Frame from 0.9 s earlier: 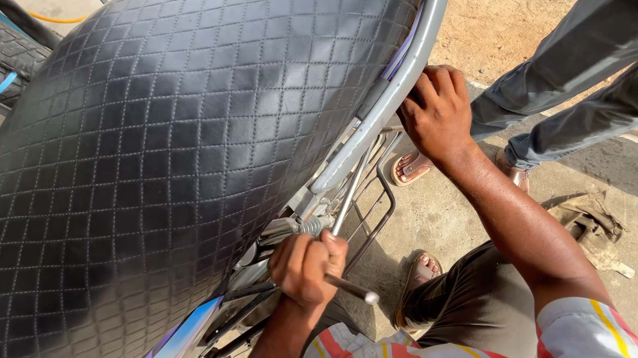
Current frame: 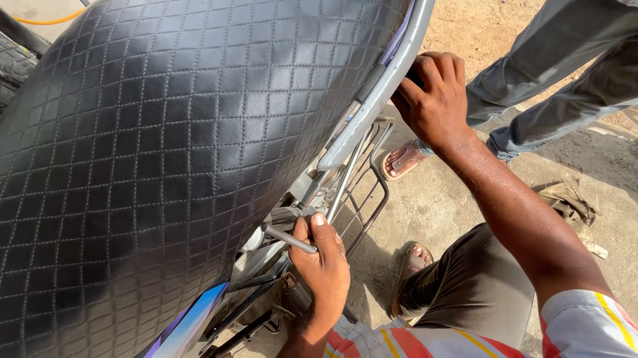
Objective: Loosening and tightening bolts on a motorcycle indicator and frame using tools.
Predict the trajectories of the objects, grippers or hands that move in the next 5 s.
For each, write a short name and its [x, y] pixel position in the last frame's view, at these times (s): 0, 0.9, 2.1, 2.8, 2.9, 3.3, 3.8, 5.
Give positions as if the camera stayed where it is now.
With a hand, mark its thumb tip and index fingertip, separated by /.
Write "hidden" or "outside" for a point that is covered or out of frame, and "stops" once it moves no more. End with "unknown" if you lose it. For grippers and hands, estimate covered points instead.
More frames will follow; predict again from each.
metal T-handle socket wrench: [335, 202] [332, 195] [325, 195] [321, 184] [319, 184] [313, 192] [351, 216] hidden
left hand: [319, 217]/[330, 233] [324, 191]/[313, 220] [323, 199]/[321, 224] [313, 193]/[320, 213] [311, 196]/[320, 218] [305, 195]/[312, 217] [357, 252]/[345, 282] [116, 278]/[19, 274]
right hand: [389, 89]/[397, 73] [396, 87]/[402, 76] [396, 87]/[401, 78] [393, 87]/[402, 76] [394, 87]/[401, 77] [398, 87]/[399, 75] [399, 113]/[407, 102] [453, 291]/[457, 291]

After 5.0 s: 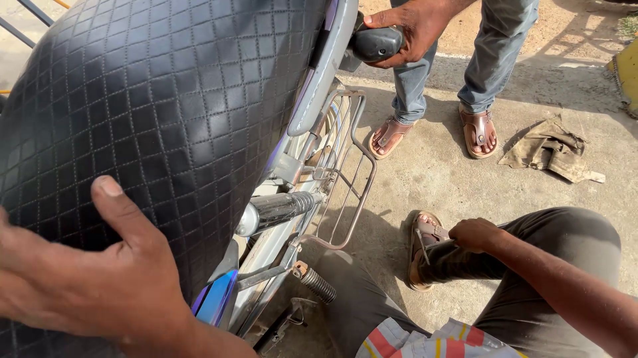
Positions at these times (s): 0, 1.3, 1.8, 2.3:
left hand: [117, 220]/[29, 222] outside outside unknown
right hand: [453, 241]/[457, 241] [395, 113]/[399, 103] [348, 36]/[342, 17] [324, 88]/[324, 71]

